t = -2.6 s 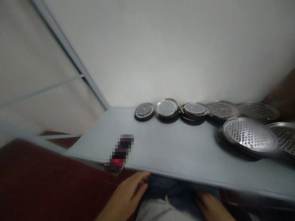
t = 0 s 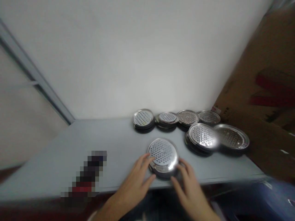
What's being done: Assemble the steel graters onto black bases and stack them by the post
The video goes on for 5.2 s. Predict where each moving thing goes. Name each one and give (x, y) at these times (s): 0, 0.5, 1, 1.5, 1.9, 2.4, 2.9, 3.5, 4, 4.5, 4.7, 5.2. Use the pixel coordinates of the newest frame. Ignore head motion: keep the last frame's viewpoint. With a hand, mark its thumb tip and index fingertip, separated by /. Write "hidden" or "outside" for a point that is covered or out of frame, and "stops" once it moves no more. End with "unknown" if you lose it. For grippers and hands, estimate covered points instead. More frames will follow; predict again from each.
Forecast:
black round base: (164, 172) (162, 164) (171, 157) (172, 147) (174, 152) (171, 154) (173, 147) (174, 146) (174, 143) stops
rimmed perforated steel grater lid: (163, 157) (158, 146) (140, 148) (137, 152) (139, 152) (138, 151) (124, 152) (126, 155) (131, 142) (129, 148) (126, 169) (131, 166)
small flat perforated disc: (161, 152) (156, 143) (137, 146) (135, 150) (135, 150) (120, 145) (112, 144) stops
plain round steel plate: hidden (163, 159) (168, 151) (169, 143) (169, 149) (167, 150) (154, 152) (155, 161) (155, 161) (157, 163) (158, 163) (164, 159)
left hand: (152, 176)/(156, 158) (157, 154)/(152, 138) (134, 154)/(130, 145) (133, 162)/(135, 144) (134, 159)/(135, 143) (147, 158)/(150, 150) (147, 167)/(145, 162) (125, 169)/(128, 170) (124, 149)/(121, 149) (115, 168)/(117, 167) (108, 197)/(118, 190) (114, 154)/(116, 146)
right hand: (174, 179)/(173, 165) (170, 164)/(169, 156) (176, 166)/(177, 156) (170, 160)/(168, 152) (169, 162)/(174, 159) (169, 165)/(171, 158) (176, 158)/(175, 150) (176, 159)/(176, 156) (174, 159)/(175, 158) (169, 165)/(170, 159) (168, 166)/(169, 159) (168, 162)/(173, 150)

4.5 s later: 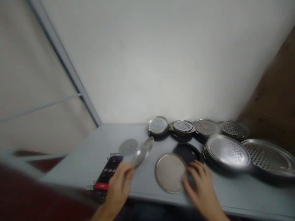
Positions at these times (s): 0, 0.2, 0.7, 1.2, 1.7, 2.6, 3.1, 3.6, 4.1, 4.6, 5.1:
rimmed perforated steel grater lid: (143, 153) (140, 174) (145, 171) (145, 171) (145, 171) (145, 171) (145, 171) (144, 173) (147, 149) (164, 165) (168, 168)
small flat perforated disc: (129, 147) (129, 147) (128, 146) (129, 143) (175, 159) (184, 164) (178, 163) (174, 164) (174, 164) hidden hidden
plain round steel plate: (171, 173) (172, 173) (179, 170) (181, 165) (183, 170) (183, 168) (178, 164) (176, 163) (171, 167) (174, 174) (170, 172)
left hand: (131, 170)/(133, 170) (124, 198)/(133, 193) (130, 157)/(132, 150) (130, 149)/(130, 135) (176, 173)/(178, 148) (188, 174)/(189, 158) (173, 161)/(172, 146) (149, 155)/(152, 155) (143, 142)/(146, 143) (164, 190)/(164, 175) (168, 190)/(162, 156)
right hand: (184, 178)/(185, 171) (182, 178)/(184, 171) (183, 174)/(189, 162) (183, 174)/(189, 159) (196, 170)/(195, 164) (197, 169)/(195, 168) (185, 175)/(184, 167) (184, 175)/(183, 164) (180, 182)/(181, 174) (179, 185)/(181, 166) (181, 185)/(183, 163)

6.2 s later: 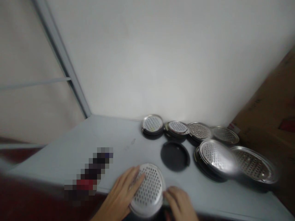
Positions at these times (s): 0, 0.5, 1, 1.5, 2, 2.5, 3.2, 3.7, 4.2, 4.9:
black round base: (175, 156) (171, 159) (163, 161) (168, 169) (163, 166) (162, 167) (165, 166) stops
rimmed perforated steel grater lid: (147, 189) (145, 182) (160, 175) (164, 171) hidden hidden hidden hidden hidden hidden
small metal ring: (127, 147) (127, 147) (127, 147) (127, 147) (127, 147) hidden hidden (132, 163) (146, 163) (173, 163)
left hand: (130, 196)/(144, 176) (126, 186)/(144, 179) (155, 204)/(159, 172) (162, 190)/(163, 166) (154, 160)/(153, 164) (136, 150)/(139, 151) (136, 157)/(135, 158) (130, 162)/(129, 165) (172, 181)/(167, 173) (129, 153)/(132, 151)
right hand: (174, 204)/(164, 189) (186, 179)/(181, 166) (176, 163)/(173, 157) (183, 168)/(178, 159) (163, 158)/(166, 151) (170, 155)/(167, 153) (176, 167)/(173, 167) (180, 167)/(177, 166) (167, 180)/(160, 177) (175, 170)/(171, 163)

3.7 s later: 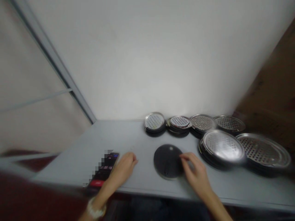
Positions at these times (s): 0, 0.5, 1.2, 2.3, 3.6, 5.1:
small metal ring: (137, 161) (149, 160) (174, 157) (171, 160) hidden (178, 162)
left hand: (136, 160)/(135, 162) (174, 173)/(170, 167) (134, 152)/(137, 149) (147, 151)/(148, 150) (176, 175)/(181, 176) (170, 165)/(175, 170)
right hand: (183, 160)/(179, 159) (170, 173)/(164, 171) (177, 163)/(173, 157) (175, 161)/(176, 163) (181, 164)/(182, 178) (182, 161)/(180, 159)

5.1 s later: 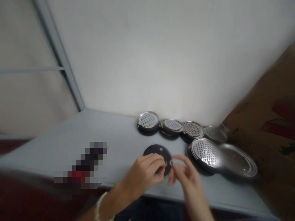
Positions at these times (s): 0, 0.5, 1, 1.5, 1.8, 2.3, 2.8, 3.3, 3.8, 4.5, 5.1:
small metal ring: (171, 163) (165, 166) hidden hidden hidden hidden hidden hidden hidden hidden (167, 166)
left hand: (161, 165)/(166, 170) (160, 165)/(162, 169) (161, 165)/(162, 170) (162, 165)/(162, 171) (162, 164)/(164, 169) (161, 164)/(164, 170) (158, 163)/(162, 167) (162, 171)/(166, 173) (163, 171)/(166, 173) (161, 167)/(167, 170) (161, 165)/(163, 173)
right hand: (174, 163)/(171, 160) (167, 174)/(165, 172) (167, 173)/(163, 166) (168, 175)/(162, 166) (170, 176)/(163, 166) (172, 175)/(164, 166) (170, 175)/(163, 170) (170, 168)/(164, 164) (164, 167)/(164, 170) (171, 163)/(167, 164) (170, 174)/(165, 168)

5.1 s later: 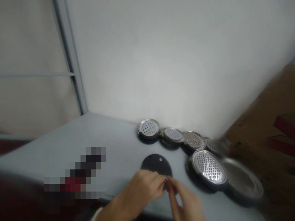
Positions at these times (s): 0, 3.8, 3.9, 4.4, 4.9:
left hand: (160, 177)/(162, 186) (162, 180)/(160, 180) (162, 180)/(160, 179) (165, 178)/(166, 180) (158, 178)/(159, 181)

